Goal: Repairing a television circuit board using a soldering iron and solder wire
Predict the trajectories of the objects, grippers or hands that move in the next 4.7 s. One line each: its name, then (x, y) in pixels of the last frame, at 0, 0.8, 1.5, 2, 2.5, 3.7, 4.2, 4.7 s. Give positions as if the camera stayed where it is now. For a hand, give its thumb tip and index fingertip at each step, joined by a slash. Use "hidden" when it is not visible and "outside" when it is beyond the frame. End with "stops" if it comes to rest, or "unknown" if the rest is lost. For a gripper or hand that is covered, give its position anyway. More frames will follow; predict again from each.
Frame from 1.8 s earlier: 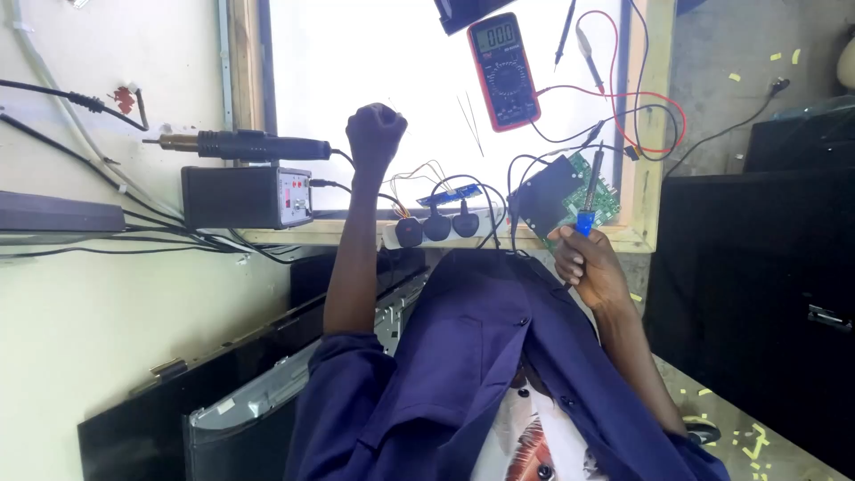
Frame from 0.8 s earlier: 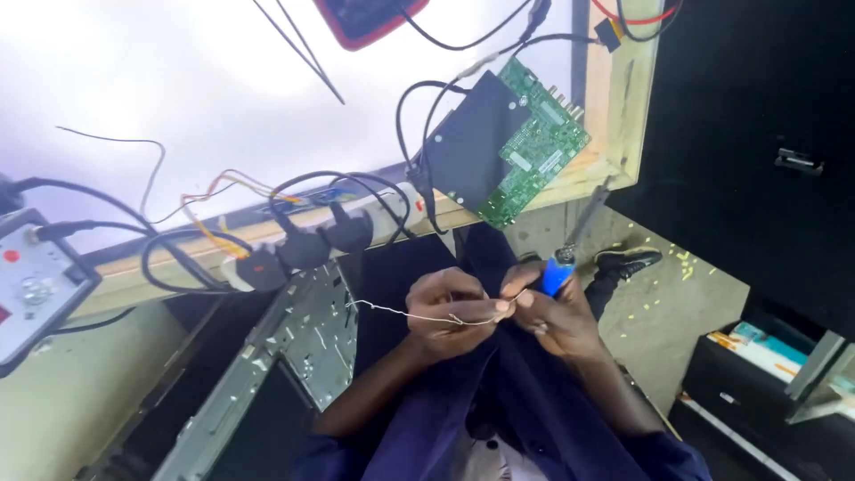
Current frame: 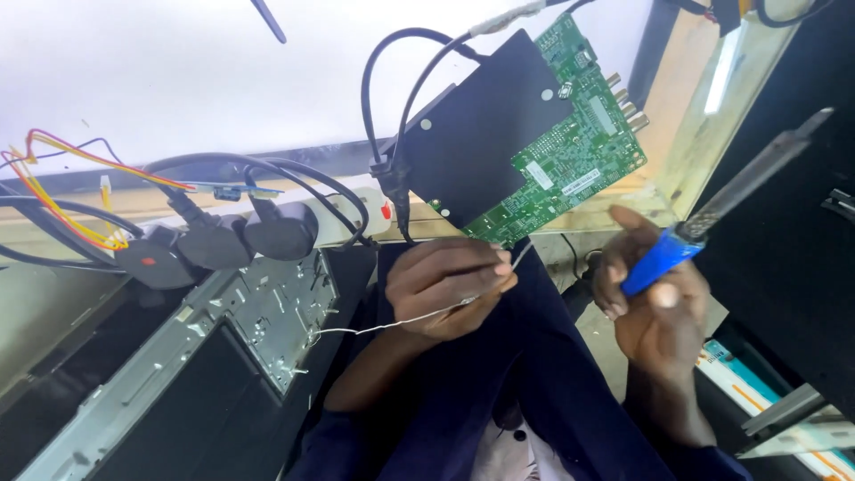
blue-handled soldering iron: (687, 238) (809, 281) (737, 257) (628, 316) outside outside outside outside
solder wire: (434, 313) (437, 298) (435, 294) (344, 360) outside outside outside outside
black power cable: (402, 220) (402, 220) (402, 220) (402, 220) (402, 220) (338, 228) (322, 267) (329, 263)
left hand: (515, 272)/(504, 271) (489, 230)/(482, 234) (482, 228)/(474, 231) (389, 351)/(392, 345) (437, 464)/(441, 459) (322, 267)/(325, 259) (309, 327)/(326, 308) (327, 307)/(334, 293)
right hand: (654, 286)/(618, 211) (731, 351)/(729, 313) (788, 321)/(780, 282) (632, 391)/(619, 357) outside outside outside outside

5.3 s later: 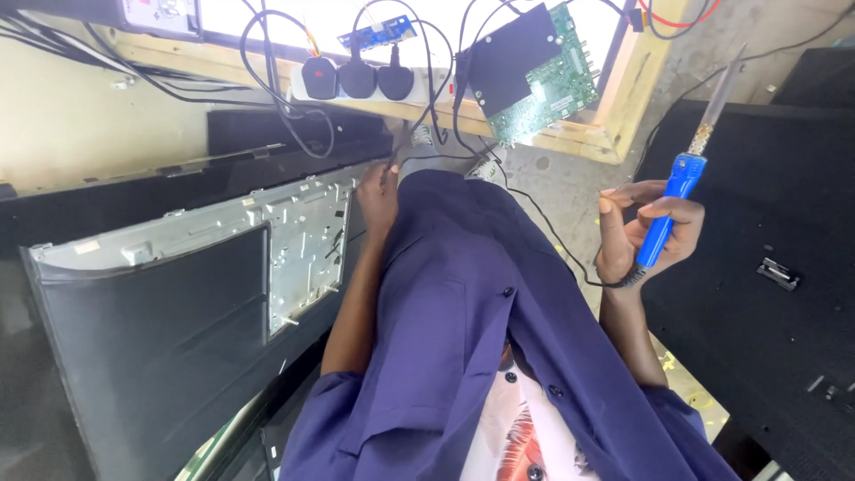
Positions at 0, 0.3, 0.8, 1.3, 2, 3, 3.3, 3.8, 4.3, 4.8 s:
black power cable: (407, 138) (410, 131) (409, 131) (438, 129) stops
left hand: (393, 166)/(395, 173) (394, 162)/(392, 162) (392, 149)/(389, 139) (404, 92)/(372, 72) (415, 86)/(380, 66) (415, 89)/(374, 66) (416, 86)/(373, 68) (413, 85)/(371, 62) (417, 85)/(376, 63) (420, 93)/(379, 71)

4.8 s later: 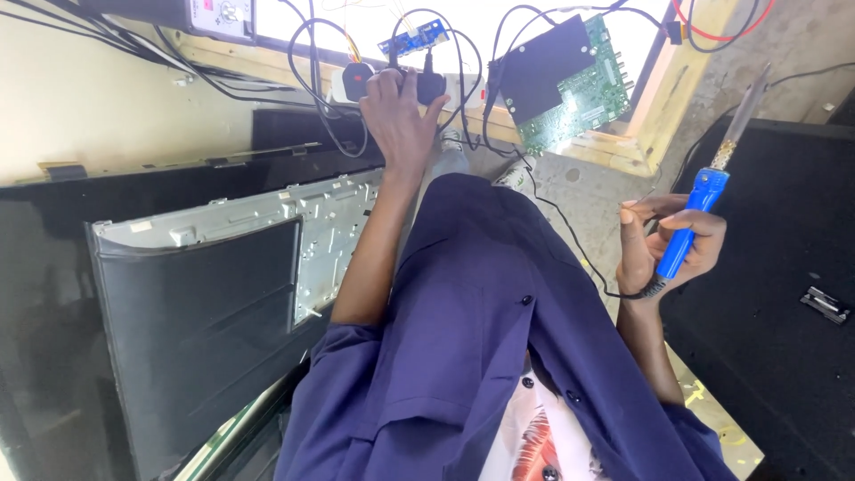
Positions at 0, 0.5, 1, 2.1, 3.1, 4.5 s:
blue-handled soldering iron: (713, 175) (723, 176) (728, 177) (722, 181) (729, 187) (744, 197)
solder wire: hidden (669, 183) (676, 183) (667, 184) (678, 193) (694, 199)
black power cable: (465, 134) (451, 139) (501, 161) (455, 140) (467, 135) (467, 122)
left hand: (449, 95)/(411, 72) (442, 145)/(456, 159) (507, 176)/(509, 170) (457, 141)/(456, 135) (446, 93)/(415, 67) (465, 117)/(463, 115)
right hand: (626, 209)/(668, 223) (635, 209)/(675, 224) (637, 210)/(682, 228) (631, 215)/(676, 230) (637, 220)/(680, 236) (648, 227)/(692, 244)

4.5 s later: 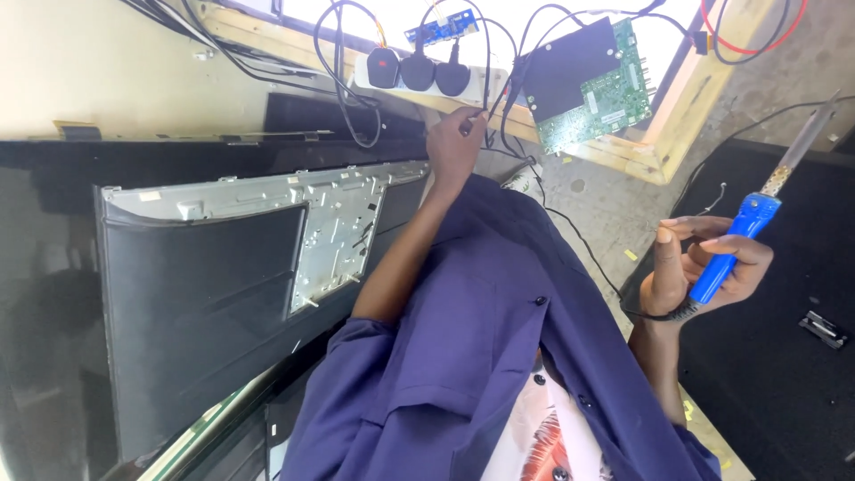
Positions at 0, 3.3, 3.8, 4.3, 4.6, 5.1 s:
blue-handled soldering iron: (764, 202) hidden hidden hidden (854, 372) (761, 224)
solder wire: (713, 202) hidden hidden hidden (777, 294) (707, 235)
black three-pin plug: (452, 77) (450, 72) (452, 72) (447, 58) (450, 46) (449, 49)
left hand: (483, 112)/(481, 111) (461, 86)/(438, 69) (466, 81)/(436, 59) (462, 65)/(430, 42) (454, 61)/(433, 15) (464, 100)/(455, 81)

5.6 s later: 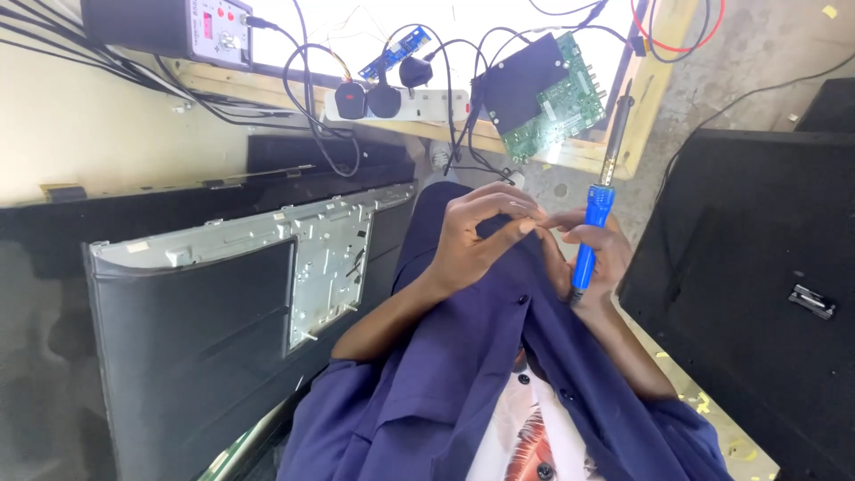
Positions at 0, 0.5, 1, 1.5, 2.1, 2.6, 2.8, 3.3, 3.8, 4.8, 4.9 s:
blue-handled soldering iron: (603, 192) (591, 195) (633, 175) (621, 167) (624, 174) (609, 176) (644, 153) (620, 154) (645, 142) (606, 127) (607, 127)
solder wire: (541, 222) (495, 226) (528, 210) (523, 217) (532, 223) (529, 212) (517, 149) (542, 67) (534, 70) (530, 62) (531, 62)
left hand: (536, 220)/(538, 216) (496, 206)/(507, 210) (517, 211)/(526, 220) (513, 218)/(520, 230) (518, 223)/(522, 234) (516, 194)/(518, 200) (508, 145)/(507, 145) (534, 73)/(530, 69) (525, 75)/(524, 69) (520, 66)/(522, 65) (521, 66)/(522, 66)
right hand: (531, 225)/(560, 241) (529, 231)/(551, 239) (541, 210)/(582, 224) (531, 209)/(574, 221) (540, 209)/(577, 230) (547, 216)/(578, 231) (591, 204)/(608, 197) (637, 178)/(635, 176) (642, 149)/(660, 155) (631, 119)/(635, 136) (631, 119)/(636, 136)

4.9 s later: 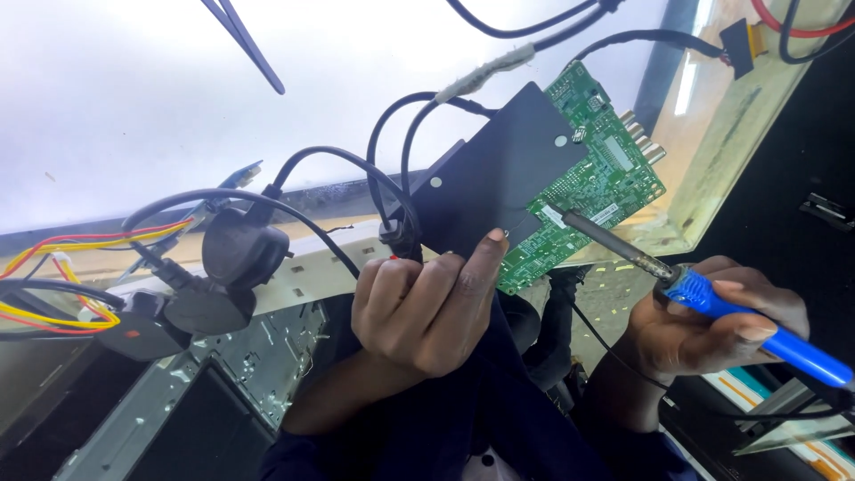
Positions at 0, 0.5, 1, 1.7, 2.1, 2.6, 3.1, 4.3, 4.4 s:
blue-handled soldering iron: (681, 283) (706, 338) outside outside outside outside outside outside outside
solder wire: (513, 220) (504, 370) (432, 373) (464, 393) (480, 381) (467, 398) (468, 386) hidden hidden
black power cable: (412, 249) (412, 249) (405, 256) (426, 292) (436, 280) (436, 282) (446, 267) (478, 261) (482, 261)
left hand: (493, 232)/(497, 236) (482, 359)/(470, 356) (421, 343)/(415, 310) (469, 392)/(472, 373) (481, 384)/(479, 358) (476, 400)/(472, 370) (482, 387)/(475, 351) (503, 393)/(500, 357) (507, 398)/(503, 361)
right hand: (762, 323)/(744, 299) (802, 402)/(765, 355) outside outside outside outside outside outside outside

